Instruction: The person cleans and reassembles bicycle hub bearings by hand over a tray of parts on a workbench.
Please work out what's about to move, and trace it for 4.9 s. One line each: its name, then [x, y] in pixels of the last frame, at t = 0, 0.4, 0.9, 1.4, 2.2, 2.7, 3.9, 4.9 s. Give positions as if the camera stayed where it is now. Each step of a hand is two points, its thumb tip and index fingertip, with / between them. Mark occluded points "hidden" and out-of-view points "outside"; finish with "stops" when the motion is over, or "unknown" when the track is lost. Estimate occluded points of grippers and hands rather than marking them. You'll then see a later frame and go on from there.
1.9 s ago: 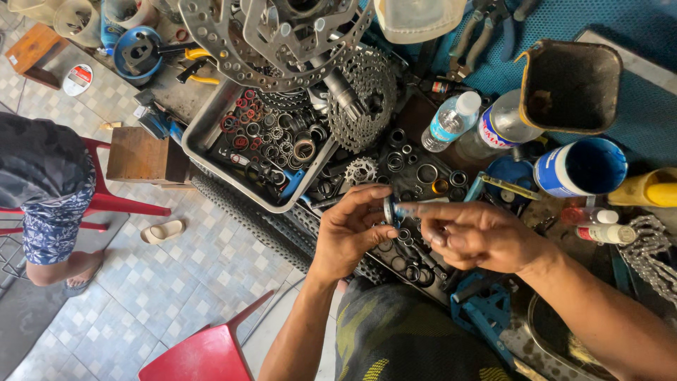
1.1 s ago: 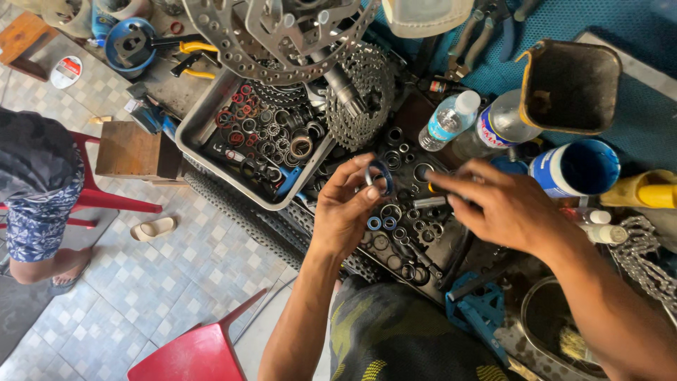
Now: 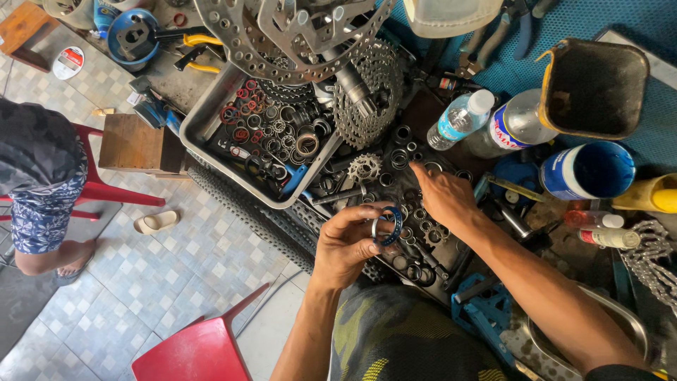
steel bearing ring with blue grease: [386, 225] [387, 231] [379, 227] [379, 226] [385, 228] [380, 224] [398, 221] [397, 210]
left hand: [376, 249]/[375, 215] [378, 256]/[375, 220] [371, 249]/[367, 216] [372, 248]/[368, 215] [382, 251]/[374, 218] [378, 247]/[371, 213] [401, 242]/[397, 205] [399, 232]/[394, 194]
right hand: [427, 192]/[416, 161] [426, 190]/[419, 167] [437, 199]/[426, 174] [427, 193]/[416, 163] [426, 195]/[413, 167] [437, 182]/[432, 159] [414, 219]/[418, 191] [430, 188]/[425, 154]

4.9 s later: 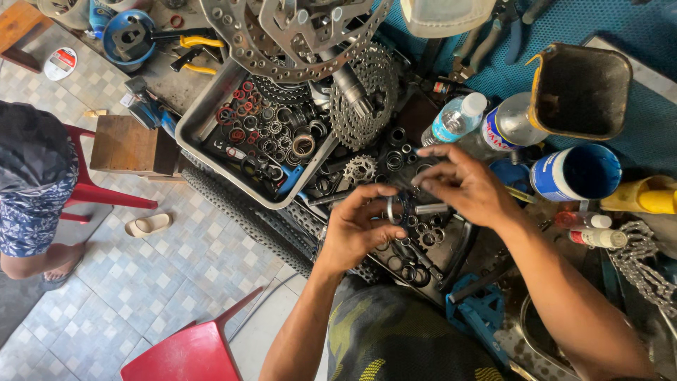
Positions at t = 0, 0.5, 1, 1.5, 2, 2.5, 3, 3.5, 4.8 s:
steel bearing ring with blue grease: [395, 210] [378, 210] [377, 212] [378, 217] [377, 219] [380, 219] [385, 218] [398, 216] [406, 216]
left hand: [396, 231]/[391, 193] [382, 231]/[374, 196] [381, 232]/[372, 196] [384, 236]/[377, 201] [387, 240]/[378, 204] [389, 242]/[380, 204] [393, 240]/[384, 203] [402, 235]/[398, 201] [412, 234]/[409, 203]
right hand: [427, 188]/[421, 155] [431, 175]/[424, 151] [426, 177]/[419, 148] [427, 178]/[420, 150] [424, 177]/[419, 145] [426, 175]/[421, 147] [431, 176]/[432, 148] [411, 220]/[414, 178] [415, 211]/[401, 168]

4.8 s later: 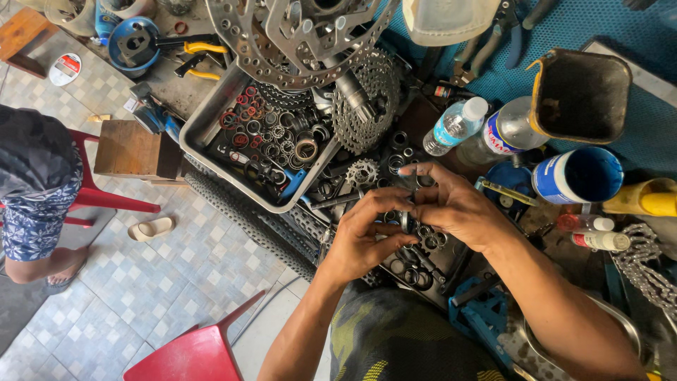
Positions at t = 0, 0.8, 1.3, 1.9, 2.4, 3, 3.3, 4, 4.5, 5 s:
steel bearing ring with blue grease: [406, 220] [399, 220] [395, 219] [378, 217] [375, 223] [383, 223] [388, 220] [398, 215] [400, 218] [401, 220]
left hand: [411, 238]/[409, 207] [405, 238]/[401, 203] [399, 240]/[395, 202] [369, 219]/[371, 199] [361, 222]/[371, 206] [378, 237]/[379, 205] [386, 237]/[384, 203] [402, 233]/[395, 197] [402, 238]/[399, 200] [401, 241]/[400, 203]
right hand: [415, 215]/[401, 173] [406, 215]/[405, 161] [406, 207]/[426, 133] [425, 194]/[415, 169] [420, 193]/[405, 166] [417, 206]/[404, 173] [421, 199]/[412, 170] [415, 215]/[411, 174] [412, 214]/[410, 172] [410, 218]/[407, 179]

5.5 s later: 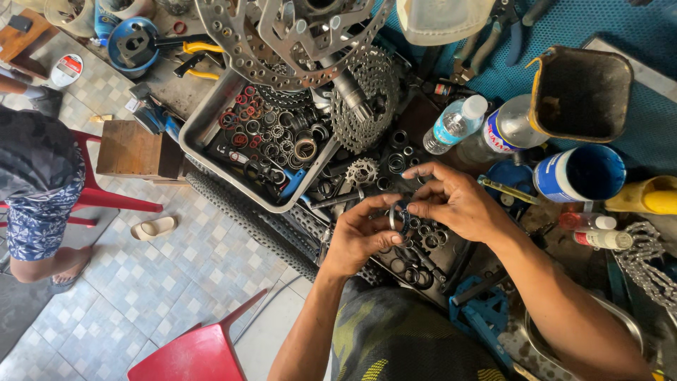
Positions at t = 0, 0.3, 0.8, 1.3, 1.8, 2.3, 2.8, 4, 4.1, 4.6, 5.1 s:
steel bearing ring with blue grease: [399, 218] [398, 216] [395, 216] [393, 216] [390, 213] [385, 213] [393, 216] stops
left hand: [398, 238]/[397, 199] [397, 233]/[394, 197] [398, 236]/[395, 199] [397, 236]/[394, 199] [393, 230]/[389, 196] [385, 229]/[382, 196] [394, 234]/[391, 197] [388, 234]/[388, 200] [387, 234]/[387, 201] [387, 233]/[386, 201] [392, 240]/[388, 202]
right hand: [410, 212]/[405, 179] [413, 209]/[404, 179] [405, 216]/[400, 174] [402, 210]/[398, 179] [399, 208]/[406, 181] [405, 205]/[403, 171] [406, 216]/[401, 174] [421, 201]/[413, 177] [419, 202]/[411, 177] [417, 200]/[406, 178] [421, 195]/[414, 172]

